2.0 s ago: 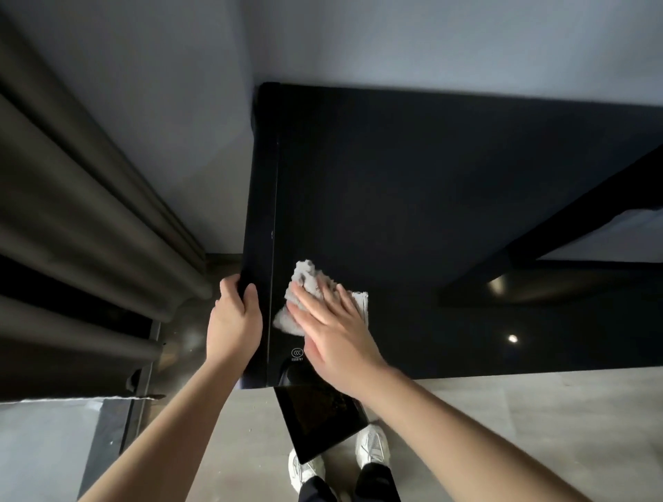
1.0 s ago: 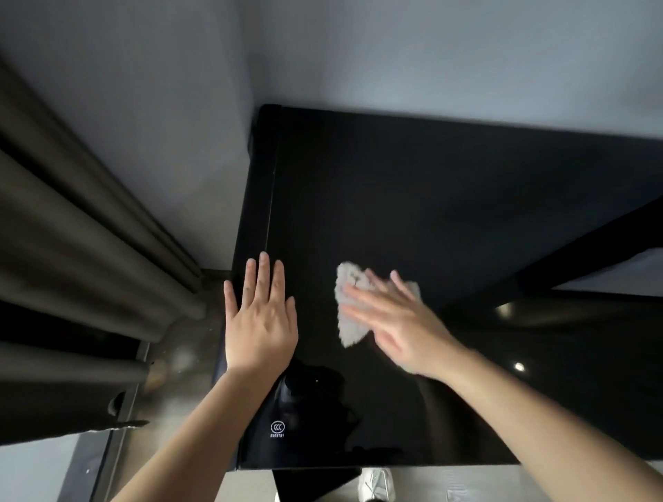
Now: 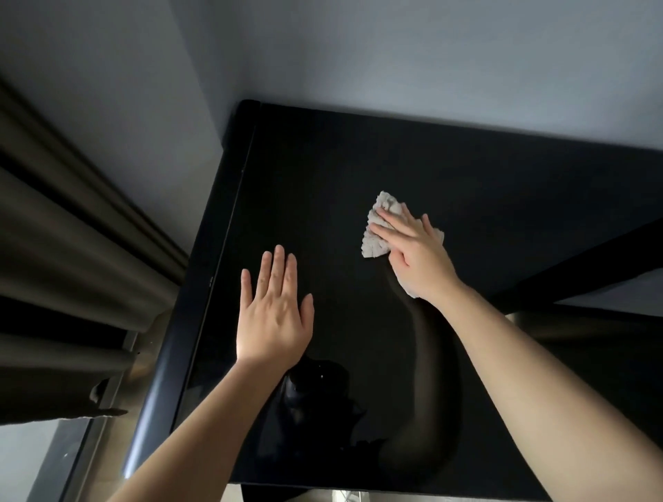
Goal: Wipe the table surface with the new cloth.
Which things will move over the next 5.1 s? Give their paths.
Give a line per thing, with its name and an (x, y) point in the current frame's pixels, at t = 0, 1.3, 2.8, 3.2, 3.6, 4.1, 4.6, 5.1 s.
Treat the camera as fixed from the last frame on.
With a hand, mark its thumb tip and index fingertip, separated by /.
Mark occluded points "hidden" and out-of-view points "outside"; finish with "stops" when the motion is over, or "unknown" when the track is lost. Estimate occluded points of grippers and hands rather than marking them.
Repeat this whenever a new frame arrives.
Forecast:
light gray cleaning cloth: (394, 230) (540, 373) (498, 196) (581, 165) (559, 164) (414, 137) (467, 151) (435, 288)
left hand: (306, 292)/(287, 254) (418, 340)/(401, 295) (464, 219)/(442, 190) (462, 214)/(439, 187) (432, 201)/(413, 178) (367, 184)/(357, 155) (365, 195)/(351, 168) (379, 255)/(365, 226)
right hand: (398, 244)/(373, 225) (557, 400)/(516, 369) (498, 210)/(477, 191) (574, 175)/(563, 153) (541, 167)/(552, 146) (407, 149)/(393, 131) (454, 158)/(445, 139) (447, 307)/(417, 303)

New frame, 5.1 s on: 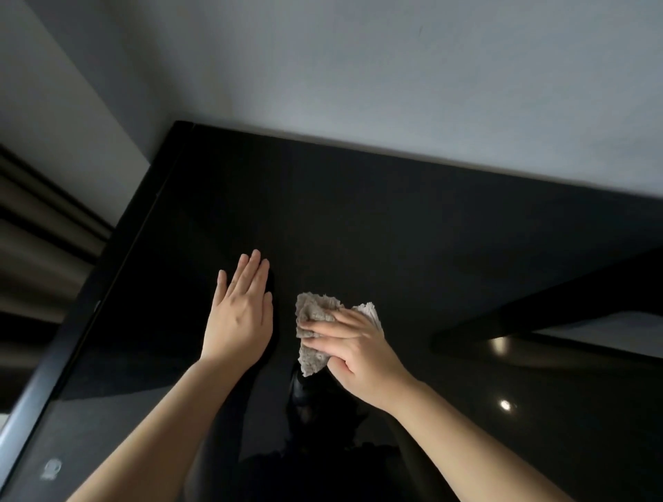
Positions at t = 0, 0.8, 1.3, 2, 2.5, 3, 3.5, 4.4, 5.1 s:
light gray cleaning cloth: (325, 327) outside outside outside outside (605, 282) (601, 211) outside outside
left hand: (267, 290)/(261, 258) outside/(317, 473) (369, 493)/(381, 439) outside/(531, 473) (580, 396)/(568, 352) (551, 286)/(544, 252) (547, 250)/(536, 220) (625, 304)/(604, 267) outside
right hand: (332, 349)/(304, 342) outside outside outside outside/(645, 403) (606, 306)/(586, 280) (602, 224)/(586, 207) outside outside

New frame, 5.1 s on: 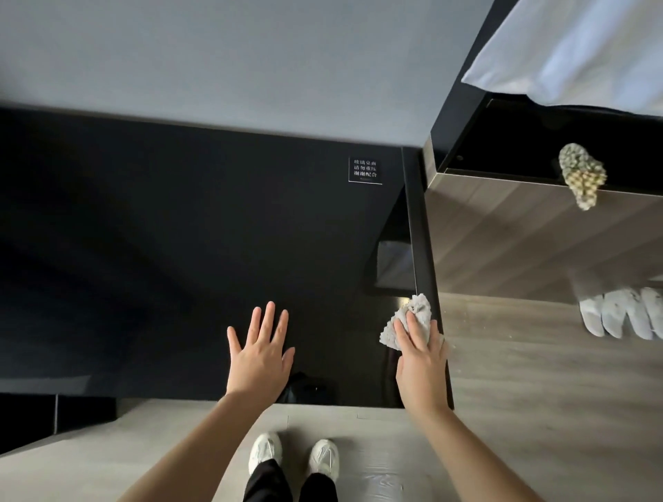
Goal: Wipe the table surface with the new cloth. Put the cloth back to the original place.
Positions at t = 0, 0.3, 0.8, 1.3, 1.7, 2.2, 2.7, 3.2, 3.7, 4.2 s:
light gray cleaning cloth: (410, 325) (390, 376) (325, 440) outside outside outside outside outside (651, 194) (557, 182)
left hand: (289, 352)/(279, 319) (280, 388)/(275, 347) (228, 437)/(241, 403) outside outside outside (623, 302)/(631, 302) (622, 259)/(645, 253) (648, 175)/(611, 200) (550, 176)/(548, 181)
right hand: (411, 362)/(401, 325) (390, 419)/(377, 379) (337, 454)/(309, 411) outside outside outside outside outside (657, 183)/(649, 185) (570, 189)/(569, 178)

